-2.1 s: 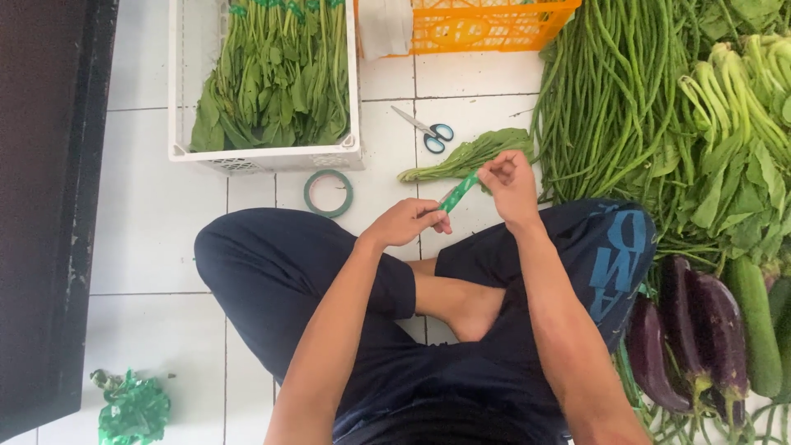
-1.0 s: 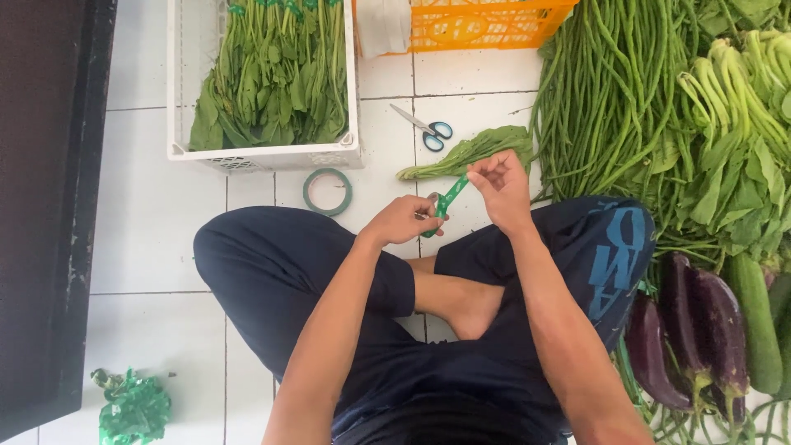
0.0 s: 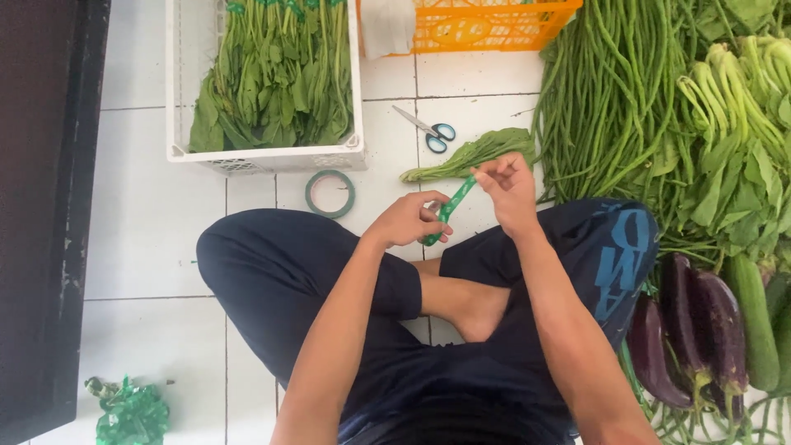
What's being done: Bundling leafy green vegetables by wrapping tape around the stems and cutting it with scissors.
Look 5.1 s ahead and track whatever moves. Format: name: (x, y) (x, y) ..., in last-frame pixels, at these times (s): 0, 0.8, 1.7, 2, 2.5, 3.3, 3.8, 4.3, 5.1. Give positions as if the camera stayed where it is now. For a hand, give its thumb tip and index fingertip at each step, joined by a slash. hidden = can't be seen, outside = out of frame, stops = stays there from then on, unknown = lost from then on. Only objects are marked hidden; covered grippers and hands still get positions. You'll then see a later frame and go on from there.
blue-handled scissors: (428, 130) (428, 130) (442, 122) (481, 154) (474, 199) (470, 201) (480, 196) (434, 128) (428, 122)
green printed tape roll: (431, 225) (392, 205) (396, 191) (400, 197) (415, 208) (420, 210) (410, 205) (384, 199) (381, 211)
green tape strip: (460, 194) (433, 167) (414, 158) (418, 167) (428, 174) (433, 178) (421, 168) (409, 173) (432, 183)
left hand: (441, 227)/(452, 208) (417, 212)/(424, 188) (416, 195)/(422, 173) (417, 196)/(425, 173) (424, 204)/(430, 181) (429, 207)/(430, 183) (420, 200)/(424, 174) (402, 204)/(412, 180) (437, 208)/(429, 189)
right hand: (478, 173)/(500, 172) (441, 149)/(453, 136) (456, 135)/(458, 120) (497, 174)/(501, 155) (495, 216)/(491, 200) (489, 214)/(486, 200) (498, 209)/(500, 194) (450, 138)/(454, 134) (442, 177)/(451, 162)

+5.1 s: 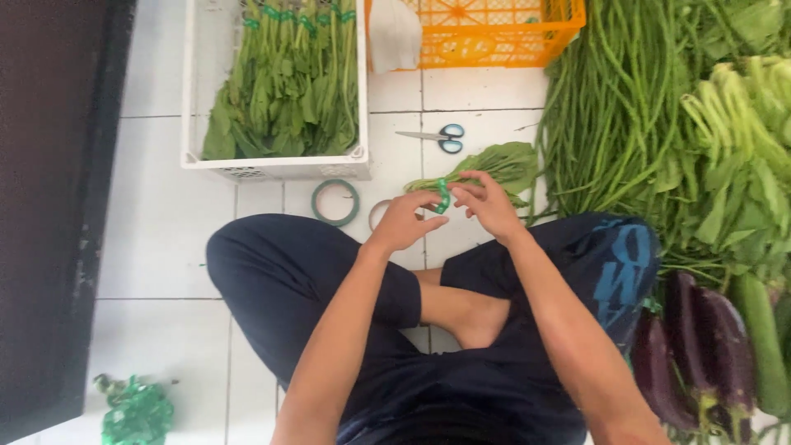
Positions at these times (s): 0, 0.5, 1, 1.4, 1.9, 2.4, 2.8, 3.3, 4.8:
green tape strip: (442, 195) (452, 207) (449, 203) (446, 205) (443, 215) (443, 206) (437, 197) (438, 191) (440, 190)
left hand: (446, 220)/(440, 201) (453, 233)/(453, 214) (441, 224)/(440, 216) (431, 222)/(432, 218) (428, 226)/(430, 222) (422, 211)/(422, 201) (417, 194)/(420, 189) (425, 165)/(426, 162) (429, 178)/(428, 171)
right hand: (453, 190)/(462, 175) (457, 197)/(463, 176) (460, 193)/(463, 179) (458, 202)/(459, 192) (460, 209)/(460, 200) (465, 210)/(464, 202) (458, 210)/(459, 204) (458, 204)/(460, 199) (452, 207)/(453, 205)

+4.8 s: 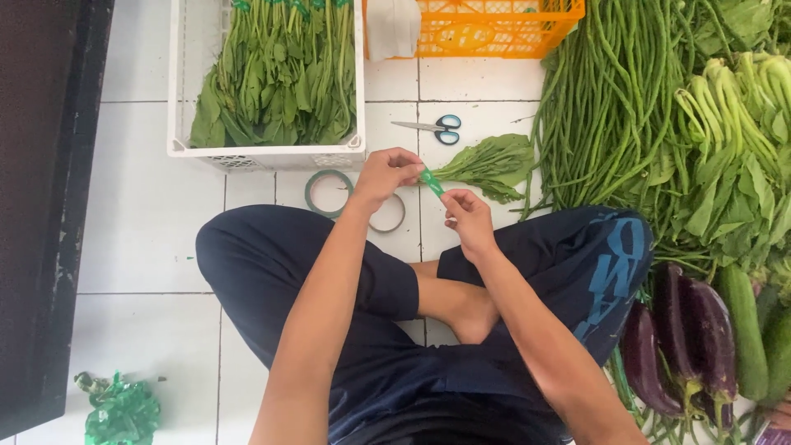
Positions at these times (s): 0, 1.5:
right hand: (443, 198)/(444, 196) (425, 202)/(433, 204)

